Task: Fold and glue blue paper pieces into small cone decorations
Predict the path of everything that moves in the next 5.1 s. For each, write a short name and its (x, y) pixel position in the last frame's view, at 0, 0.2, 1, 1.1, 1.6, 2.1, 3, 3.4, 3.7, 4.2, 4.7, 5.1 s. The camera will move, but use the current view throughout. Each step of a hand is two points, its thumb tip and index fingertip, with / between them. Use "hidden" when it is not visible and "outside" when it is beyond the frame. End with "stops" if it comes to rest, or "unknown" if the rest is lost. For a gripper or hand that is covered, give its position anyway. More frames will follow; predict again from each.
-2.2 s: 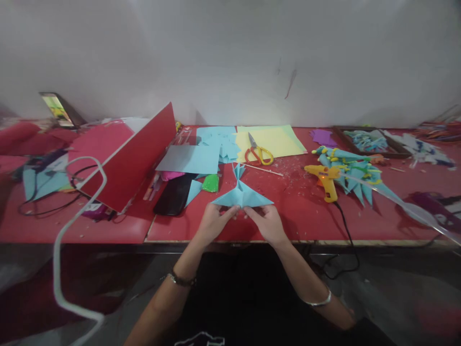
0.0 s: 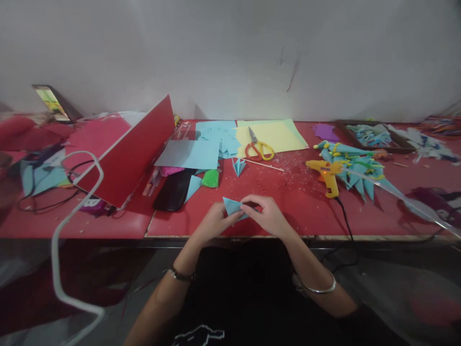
folded blue paper triangle: (235, 208) (236, 210) (242, 208) (242, 207) (244, 204) (238, 205) (240, 207) (243, 209) (243, 206) (244, 206) (242, 204) (245, 201)
left hand: (242, 212)/(239, 219) (245, 214)/(239, 221) (243, 214)/(237, 225) (243, 213)/(239, 223) (239, 209)/(233, 228) (234, 207)/(223, 230) (236, 210)/(227, 228) (238, 208)/(237, 223) (242, 211)/(243, 215) (242, 207)/(232, 222) (239, 201)/(232, 218) (242, 208)/(244, 222)
right hand: (242, 207)/(239, 209) (242, 207)/(242, 214) (241, 210)/(242, 217) (243, 208)/(245, 218) (246, 204)/(253, 216) (246, 221)/(238, 208) (246, 222)/(238, 210) (246, 216)/(242, 211) (245, 208)/(246, 211) (247, 200)/(250, 196) (251, 203)/(240, 196) (250, 205)/(251, 209)

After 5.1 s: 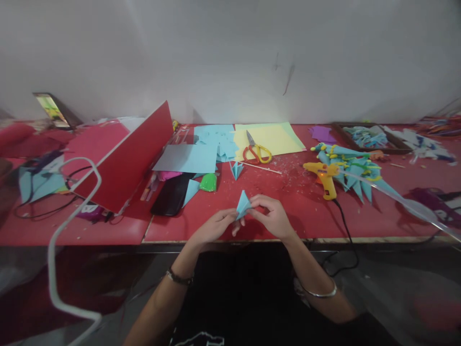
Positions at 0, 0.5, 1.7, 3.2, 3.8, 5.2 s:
folded blue paper triangle: (243, 205) (244, 204) (245, 200) (239, 193) (242, 175) (245, 186)
folded blue paper triangle: (236, 170) (236, 170) (236, 170) (236, 170) (236, 170) (225, 166)
left hand: (240, 212)/(242, 226) (248, 215)/(244, 226) (244, 211)/(242, 223) (235, 185)/(227, 202) (239, 178)/(233, 193) (223, 162)/(226, 159)
right hand: (247, 209)/(248, 213) (248, 205)/(252, 208) (245, 207)/(251, 218) (241, 188)/(242, 203) (247, 169)/(255, 182) (249, 173)/(251, 180)

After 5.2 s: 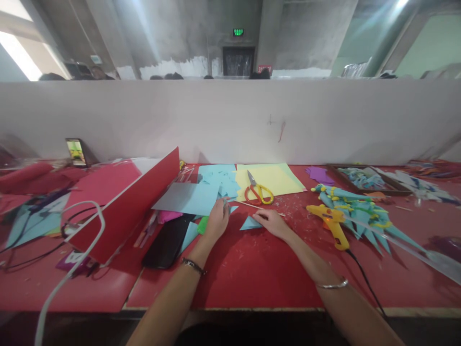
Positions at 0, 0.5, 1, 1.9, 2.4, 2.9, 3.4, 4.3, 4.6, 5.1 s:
folded blue paper triangle: (250, 224) (250, 224) (250, 224) (250, 224) (250, 224) (250, 224) (250, 224) (250, 224) (250, 224) (250, 248)
folded blue paper triangle: (229, 207) (235, 213) (245, 220) (249, 209) (248, 207) (247, 213) (248, 210) (246, 207) (239, 203) (239, 202)
left hand: (227, 203)/(231, 200) (238, 210)/(236, 199) (245, 223)/(249, 202) (239, 214)/(245, 204) (243, 211)/(243, 223) (237, 214)/(240, 223) (240, 217)/(242, 226) (243, 211)/(240, 222) (237, 205)/(239, 215) (237, 205)/(239, 214)
right hand: (254, 215)/(256, 223) (253, 217)/(252, 217) (248, 222)/(247, 220) (252, 215)/(248, 210) (253, 212)/(253, 203) (254, 216)/(249, 205) (250, 219)/(247, 208) (261, 214)/(256, 209) (258, 224)/(244, 215) (254, 245)/(241, 236)

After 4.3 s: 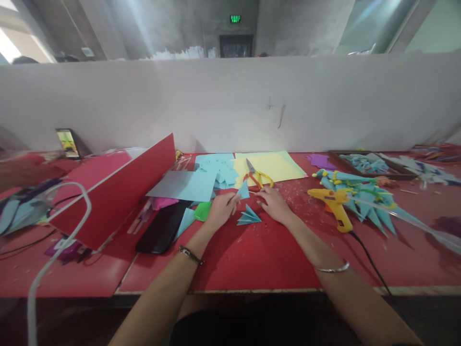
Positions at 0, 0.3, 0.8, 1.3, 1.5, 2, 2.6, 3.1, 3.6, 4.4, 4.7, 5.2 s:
folded blue paper triangle: (249, 216) (249, 216) (247, 232) (245, 222) (245, 209) stops
folded blue paper triangle: (243, 191) (235, 187) (235, 186) (236, 187) (237, 187) (240, 190) (225, 182) (223, 182) (240, 191) (244, 193) stops
thin wooden stick: (259, 194) (259, 194) (259, 194) (259, 194) (263, 195) (258, 197) (249, 187) (250, 191) (260, 197) (262, 197) (262, 196) (266, 198)
left hand: (239, 195)/(237, 207) (233, 190)/(236, 200) (234, 189)/(236, 199) (233, 189)/(236, 199) (233, 189)/(236, 200) (235, 192)/(235, 204) (228, 185)/(222, 192) (229, 186)/(225, 192) (240, 193)/(231, 198) (246, 200)/(243, 204) (245, 198)/(244, 207) (242, 197)/(242, 207)
right hand: (259, 200)/(254, 195) (256, 209)/(241, 200) (251, 228)/(238, 220) (245, 215)/(248, 216) (252, 198)/(251, 198) (261, 198)/(258, 198) (257, 190)/(252, 190) (254, 192)/(248, 193) (249, 196)/(247, 197) (248, 195)/(250, 204) (248, 197)/(246, 203) (246, 198)/(245, 202)

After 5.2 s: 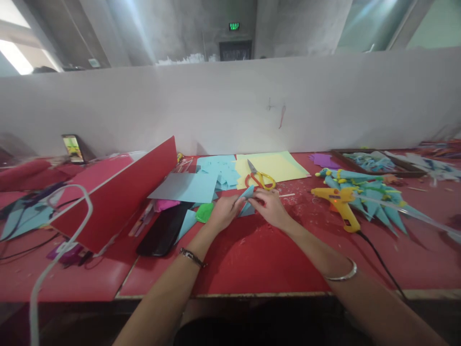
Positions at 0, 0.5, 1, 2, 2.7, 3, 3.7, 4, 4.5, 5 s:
folded blue paper triangle: (247, 194) (248, 195) (245, 195) (239, 193) (236, 192) (239, 192) (244, 192) stops
left hand: (244, 198)/(244, 208) (247, 201)/(243, 212) (245, 197)/(236, 214) (241, 198)/(232, 214) (239, 196)/(231, 217) (240, 196)/(232, 211) (240, 195)/(235, 213) (242, 195)/(236, 214) (241, 194)/(235, 210) (242, 197)/(246, 209)
right hand: (248, 199)/(247, 203) (248, 200)/(249, 204) (247, 200)/(248, 206) (245, 200)/(244, 198) (242, 197)/(244, 199) (246, 196)/(246, 201) (250, 199)/(247, 184) (248, 201)/(244, 185) (247, 200)/(242, 201) (248, 199)/(248, 203)

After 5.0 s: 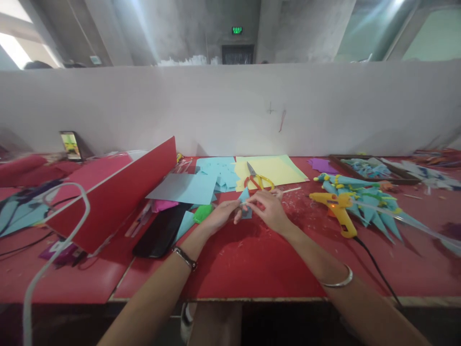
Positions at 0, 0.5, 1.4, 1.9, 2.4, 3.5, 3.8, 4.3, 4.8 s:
folded blue paper triangle: (243, 196) (246, 199) (248, 201) (249, 203) (251, 203) (252, 201) (254, 202) (252, 201) (250, 202)
thin wooden stick: (271, 196) (270, 203) (271, 208) (266, 211) (263, 211) (272, 211) stops
left hand: (241, 200)/(245, 212) (244, 204)/(239, 216) (240, 199)/(241, 214) (247, 212)/(235, 208) (249, 214)/(239, 207) (247, 198)/(243, 205) (245, 200)/(242, 213) (242, 196)/(239, 212) (241, 194)/(237, 212)
right hand: (247, 202)/(247, 206) (246, 204)/(247, 194) (246, 207)/(249, 212) (251, 210)/(253, 218) (251, 211)/(254, 219) (248, 205)/(242, 204) (248, 207)/(242, 210) (247, 206)/(245, 208) (246, 205)/(247, 207)

